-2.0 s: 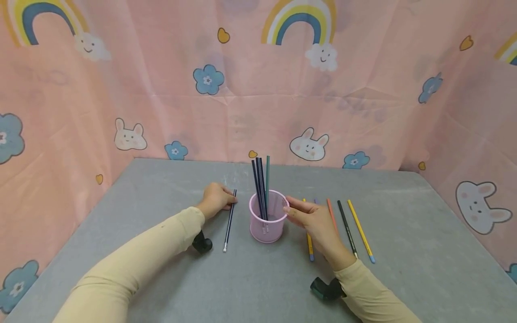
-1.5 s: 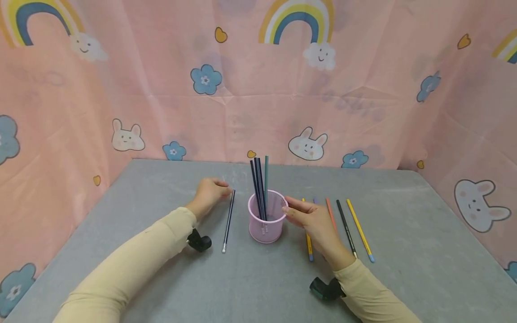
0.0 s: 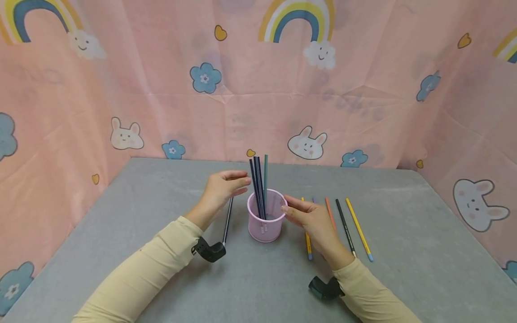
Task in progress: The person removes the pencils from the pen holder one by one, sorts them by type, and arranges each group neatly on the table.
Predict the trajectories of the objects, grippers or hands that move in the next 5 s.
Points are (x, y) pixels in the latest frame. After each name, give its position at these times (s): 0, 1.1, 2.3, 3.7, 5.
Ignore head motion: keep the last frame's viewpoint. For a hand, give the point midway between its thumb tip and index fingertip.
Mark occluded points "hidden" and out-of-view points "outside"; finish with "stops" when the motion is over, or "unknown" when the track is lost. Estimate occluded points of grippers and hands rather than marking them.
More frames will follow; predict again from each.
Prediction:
dark blue striped pencil with white eraser: (255, 188) (256, 189) (248, 177) (229, 173) (217, 204)
left hand: (257, 176) (263, 178) (251, 159) (232, 155) (231, 182)

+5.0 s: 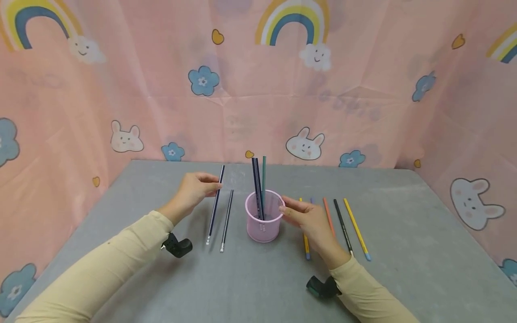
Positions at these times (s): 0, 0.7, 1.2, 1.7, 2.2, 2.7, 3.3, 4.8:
dark blue striped pencil with white eraser: (216, 205) (214, 213) (211, 217) stops
left hand: (230, 183) (228, 192) (227, 197) (226, 200) (225, 200) (223, 198) (238, 182) (264, 176)

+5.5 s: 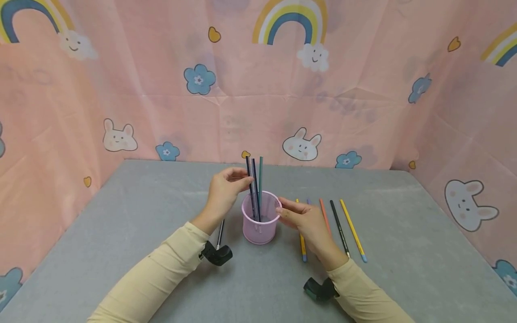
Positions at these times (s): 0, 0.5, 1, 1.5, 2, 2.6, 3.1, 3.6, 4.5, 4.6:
dark blue striped pencil with white eraser: (251, 190) (247, 184) (245, 180) (247, 174) (238, 168) (219, 167) (209, 175) (203, 185) (195, 206) (194, 208)
left hand: (259, 175) (254, 167) (251, 162) (251, 156) (241, 151) (223, 149) (216, 156) (213, 164) (209, 185) (208, 186)

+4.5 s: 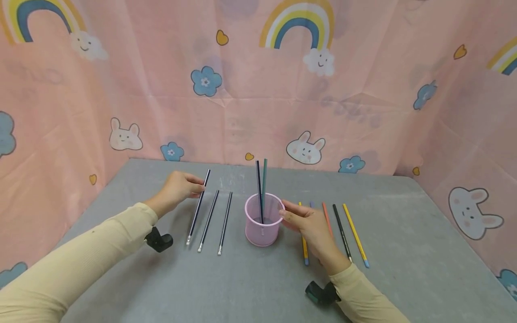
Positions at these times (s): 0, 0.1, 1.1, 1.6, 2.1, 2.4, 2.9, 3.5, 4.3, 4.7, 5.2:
dark blue striped pencil with white eraser: (199, 206) (198, 208) (197, 215) (196, 218) (197, 219) (196, 221) (207, 207) stops
left hand: (213, 186) (212, 187) (212, 195) (211, 198) (210, 201) (211, 202) (209, 199) (223, 185) (252, 178) (261, 179) (267, 178)

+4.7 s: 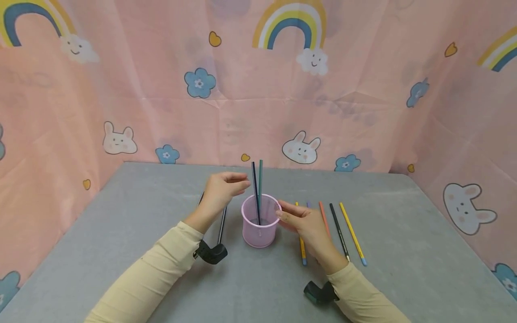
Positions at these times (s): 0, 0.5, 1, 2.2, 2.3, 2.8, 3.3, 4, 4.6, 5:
dark blue pencil with white eraser: (256, 193) (256, 193) (257, 193) (238, 170) (235, 167) (218, 164) (211, 174) (199, 189) (189, 197) (185, 207)
left hand: (257, 179) (262, 178) (264, 179) (242, 153) (238, 151) (222, 146) (217, 155) (213, 168) (205, 175) (202, 186)

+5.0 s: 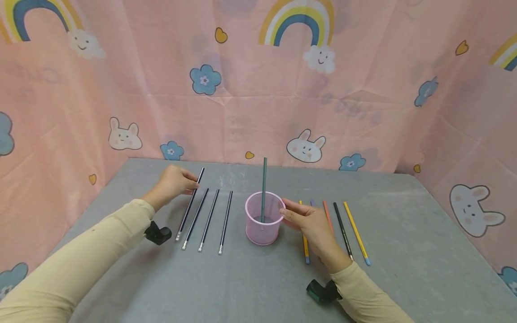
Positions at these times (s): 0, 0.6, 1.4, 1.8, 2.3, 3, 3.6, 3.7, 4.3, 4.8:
dark blue pencil with white eraser: (190, 204) (185, 211) (183, 216) stops
left hand: (207, 183) (202, 192) (200, 197) (201, 198) (203, 192) (246, 181) (267, 180) (269, 180) (273, 180) (274, 181)

